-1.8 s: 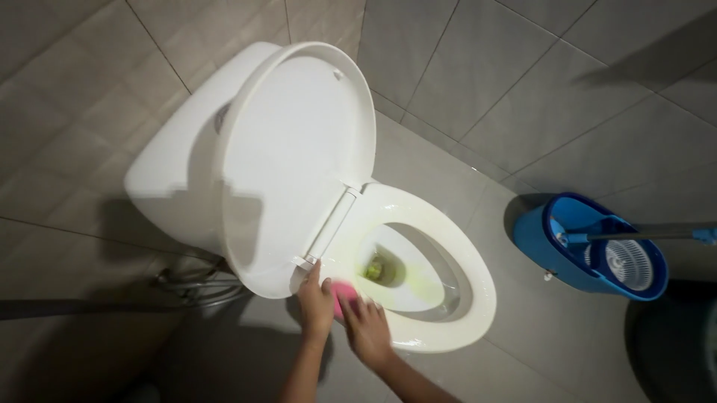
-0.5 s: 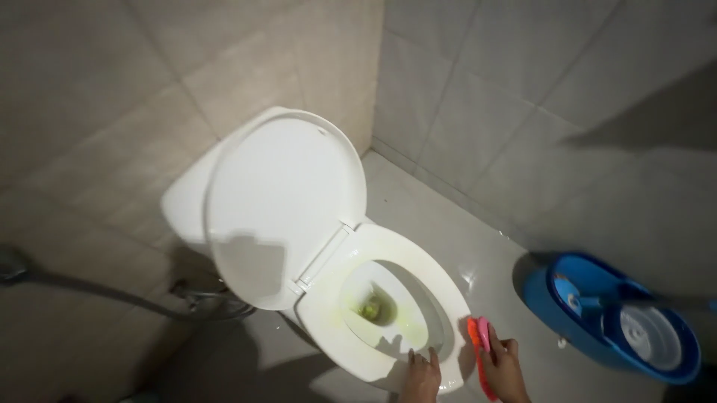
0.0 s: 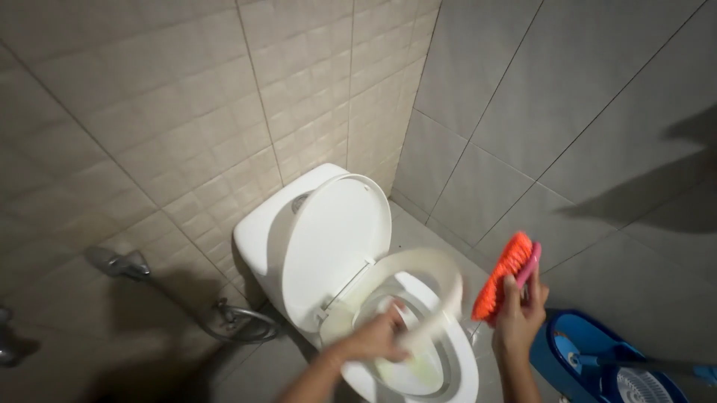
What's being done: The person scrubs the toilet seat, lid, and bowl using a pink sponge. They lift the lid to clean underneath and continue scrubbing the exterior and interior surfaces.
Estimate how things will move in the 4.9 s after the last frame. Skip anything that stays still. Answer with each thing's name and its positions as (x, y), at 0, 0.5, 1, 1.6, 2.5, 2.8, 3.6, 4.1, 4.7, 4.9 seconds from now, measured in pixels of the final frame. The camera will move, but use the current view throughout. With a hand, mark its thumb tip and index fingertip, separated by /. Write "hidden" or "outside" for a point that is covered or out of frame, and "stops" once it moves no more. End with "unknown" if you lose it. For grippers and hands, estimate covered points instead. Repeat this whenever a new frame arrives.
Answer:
pink scrub brush with orange bristles: (506, 276) (384, 248) (320, 200) (295, 200) (305, 203) (298, 213) (315, 204) (311, 198) (298, 230) (315, 211)
white toilet seat: (392, 302) (315, 252) (318, 234) (315, 237) (323, 227) (324, 228) (313, 242) (310, 243) (316, 233) (310, 238)
left hand: (407, 357)/(401, 304) (285, 221)/(281, 209) (270, 213)/(276, 209) (275, 215)/(281, 212) (270, 222)/(277, 209) (270, 219)/(276, 211) (271, 225)/(275, 220) stops
right hand: (510, 279)/(531, 260) (383, 247)/(403, 225) (314, 207)/(325, 178) (306, 201)/(311, 185) (307, 216)/(313, 191) (300, 228)/(289, 199) (313, 223)/(301, 192) (313, 213)/(314, 183) (298, 250)/(282, 217) (307, 211)/(307, 177)

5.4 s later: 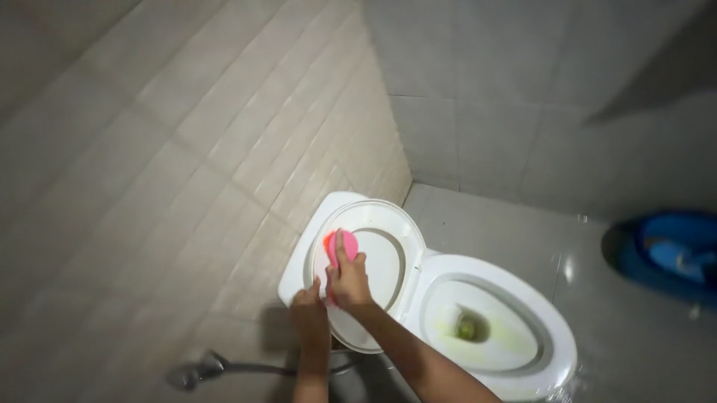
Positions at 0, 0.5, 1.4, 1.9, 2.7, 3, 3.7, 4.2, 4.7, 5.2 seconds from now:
pink scrub brush with orange bristles: (339, 256) (346, 256) (353, 259) (353, 235) (369, 235) (371, 239) (377, 246) (367, 251) (374, 254) (357, 263)
white toilet seat: (367, 273) (357, 279) (352, 287) (353, 284) (355, 279) (357, 278) (353, 273) (343, 278) (333, 285) (333, 284)
left hand: (315, 291)/(317, 279) (316, 244)/(323, 237) (325, 235)/(328, 226) (329, 241)/(332, 230) (325, 240)/(326, 229) (324, 241)/(326, 229) (325, 234)/(327, 223) stops
right hand: (330, 264)/(340, 228) (346, 242)/(367, 219) (358, 239)/(381, 228) (353, 220)/(375, 205) (373, 227)/(385, 212) (374, 231)/(389, 219) (379, 239)/(393, 226) (369, 243)/(385, 228) (377, 241)/(391, 231) (362, 252)/(375, 239)

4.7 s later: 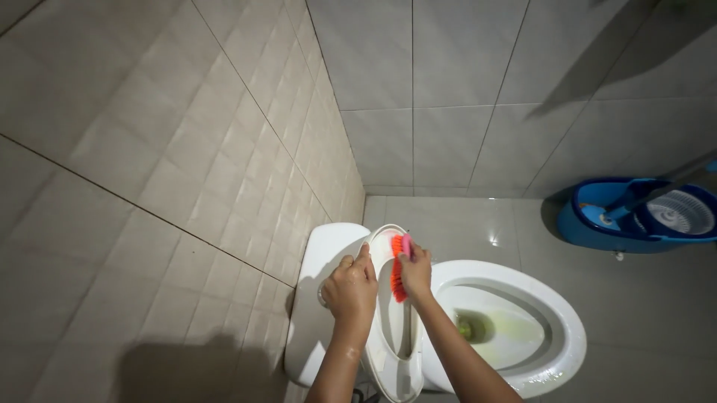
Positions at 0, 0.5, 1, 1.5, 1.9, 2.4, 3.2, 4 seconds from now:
pink scrub brush with orange bristles: (400, 266) (393, 281) (383, 284) (400, 234) (403, 241) (416, 252) (425, 273) (431, 300)
white toilet seat: (392, 310) (392, 308) (397, 306) (396, 292) (390, 290) (383, 290) (388, 285) (391, 285)
left hand: (364, 259)/(364, 247) (365, 256)/(366, 247) (370, 255)/(368, 245) (367, 250)/(366, 238) (366, 247)/(365, 235) stops
right hand: (402, 252)/(410, 239) (398, 267)/(404, 250) (384, 277)/(395, 251) (403, 222)/(410, 210) (406, 231)/(412, 214) (417, 244)/(425, 229) (422, 257)/(426, 243) (430, 290)/(436, 274)

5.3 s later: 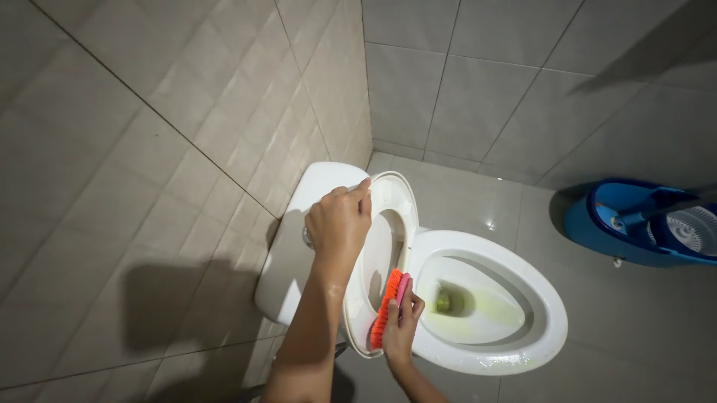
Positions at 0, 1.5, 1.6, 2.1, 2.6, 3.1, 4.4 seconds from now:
pink scrub brush with orange bristles: (390, 308) (380, 350) (370, 359) (386, 346) (397, 329) (382, 349) (414, 281)
left hand: (365, 194)/(367, 182) (362, 191)/(360, 193) (363, 186)/(359, 196) (363, 196)/(362, 185) (365, 196)/(363, 187) (363, 193)/(361, 186) (371, 198)/(369, 185)
right hand: (393, 301)/(408, 281) (381, 356)/(390, 327) (369, 363)/(379, 333) (386, 339)/(396, 315) (401, 316)/(412, 301) (382, 348)/(387, 324) (416, 273)/(426, 256)

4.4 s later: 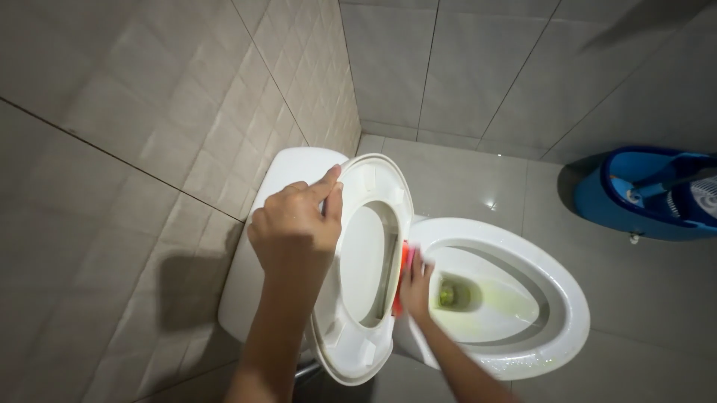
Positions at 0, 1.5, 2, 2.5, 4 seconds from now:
pink scrub brush with orange bristles: (406, 275) (369, 400) (347, 364) (357, 226) (460, 204)
white toilet seat: (363, 265) (369, 277) (384, 265) (376, 269) (431, 153)
left hand: (336, 186)/(333, 169) (340, 181)/(338, 164) (341, 185)/(339, 166) (342, 188)/(339, 169) (360, 118)/(352, 130)
right hand: (407, 267)/(417, 247) (375, 377)/(389, 350) (346, 369)/(352, 331) (357, 215)/(376, 179) (455, 217)/(450, 193)

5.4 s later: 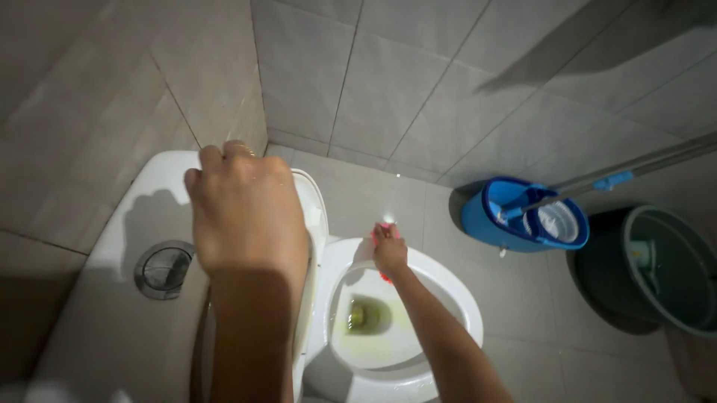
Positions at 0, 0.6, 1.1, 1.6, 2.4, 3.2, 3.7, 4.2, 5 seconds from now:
pink scrub brush with orange bristles: (384, 249) (444, 274) (467, 301) (477, 295) (483, 360) (481, 253) (439, 263) (457, 317) outside
white toilet seat: (263, 300) (258, 303) (265, 270) (189, 280) stops
left hand: (261, 198)/(267, 199) (260, 194)/(266, 202) (290, 285)/(288, 249) outside outside/(450, 393) unknown
right hand: (380, 247)/(377, 224) (446, 277)/(442, 249) (475, 314)/(454, 294) (482, 309)/(462, 290) (503, 373)/(476, 362) (485, 270)/(465, 249) (441, 263)/(424, 266) unknown

